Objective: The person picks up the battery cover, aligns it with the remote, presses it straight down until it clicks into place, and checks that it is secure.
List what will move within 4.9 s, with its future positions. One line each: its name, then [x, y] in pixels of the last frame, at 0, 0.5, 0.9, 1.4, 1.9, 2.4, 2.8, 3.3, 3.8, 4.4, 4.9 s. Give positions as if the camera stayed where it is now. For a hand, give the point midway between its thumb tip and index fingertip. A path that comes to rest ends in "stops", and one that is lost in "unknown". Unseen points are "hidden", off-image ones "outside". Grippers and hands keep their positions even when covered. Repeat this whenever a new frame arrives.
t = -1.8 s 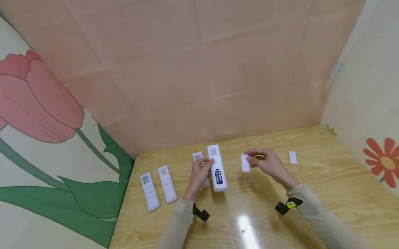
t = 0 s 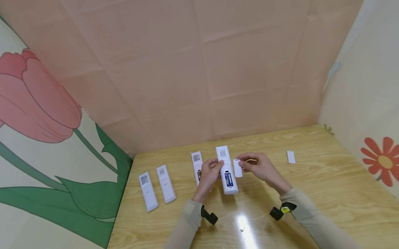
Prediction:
white battery cover: [238, 168] [236, 170] [234, 173] [232, 177] stops
right hand: [246, 161] [244, 163] [243, 166] [240, 169] stops

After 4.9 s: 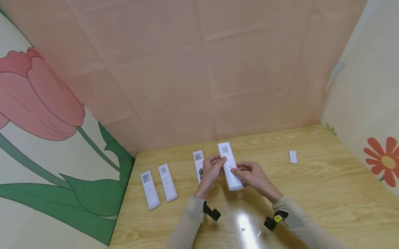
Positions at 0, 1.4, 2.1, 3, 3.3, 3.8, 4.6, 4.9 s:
white remote control: [229, 167] [229, 166] [221, 167] [209, 166] [206, 167] [201, 167] [193, 169] [190, 171]
white battery cover: [232, 176] [231, 175] [223, 176] [212, 175] [208, 176] [203, 176] [195, 178] [192, 179]
left hand: [232, 157] [231, 157] [222, 158] [211, 159] [206, 159] [203, 161] [195, 164] [192, 166]
right hand: [240, 169] [238, 170] [233, 173] [223, 176] [219, 177] [215, 178] [208, 180] [205, 182]

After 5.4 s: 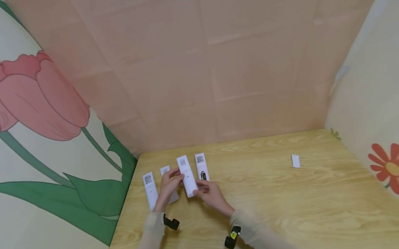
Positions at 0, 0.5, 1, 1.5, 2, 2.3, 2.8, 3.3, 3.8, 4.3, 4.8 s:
left hand: [189, 172] [188, 175] [189, 175] [189, 176] [189, 177] [188, 177] [189, 177] [189, 175] [191, 171] [194, 168] [197, 166]
right hand: [202, 188] [200, 189] [199, 187] [198, 187] [197, 187] [197, 188] [196, 188] [197, 187] [202, 185] [214, 178] [227, 170]

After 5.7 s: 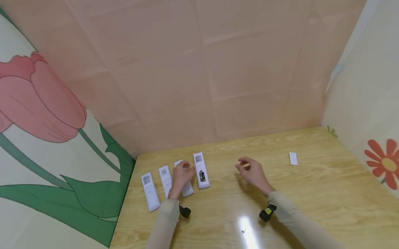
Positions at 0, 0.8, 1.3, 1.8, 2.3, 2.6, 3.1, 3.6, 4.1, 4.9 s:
left hand: [200, 165] [205, 165] [206, 166] stops
right hand: [245, 163] [254, 157] [261, 154] [271, 149] [281, 147] [287, 146] [293, 149] [299, 151] [302, 154] [299, 154]

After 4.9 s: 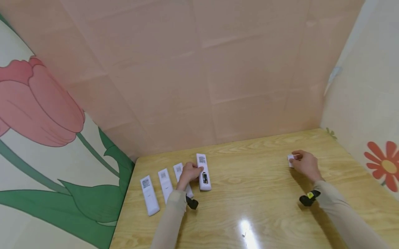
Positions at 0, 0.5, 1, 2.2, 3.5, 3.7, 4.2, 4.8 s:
white remote control: [204, 172] [204, 169] [206, 168] [209, 167] [212, 168] [214, 168] [216, 168] [218, 169]
white battery cover: [291, 160] [287, 159] [281, 159] [266, 156] [250, 161] [248, 161] [240, 164] [236, 167]
left hand: [208, 169] [208, 165] [210, 164] [212, 160] [216, 161] [218, 162] [219, 161] [222, 162]
right hand: [299, 157] [296, 154] [290, 153] [275, 150] [259, 153] [257, 154] [249, 157] [245, 160]

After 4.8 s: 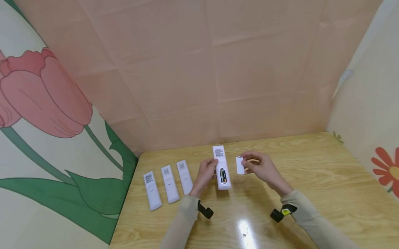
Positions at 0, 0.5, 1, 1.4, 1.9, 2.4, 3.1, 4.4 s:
white battery cover: [240, 165] [238, 166] [236, 168] [234, 170] [231, 172] [229, 175] [228, 178] [228, 178]
right hand: [249, 160] [247, 161] [245, 162] [242, 164] [240, 166] [238, 169] [237, 172] [236, 172]

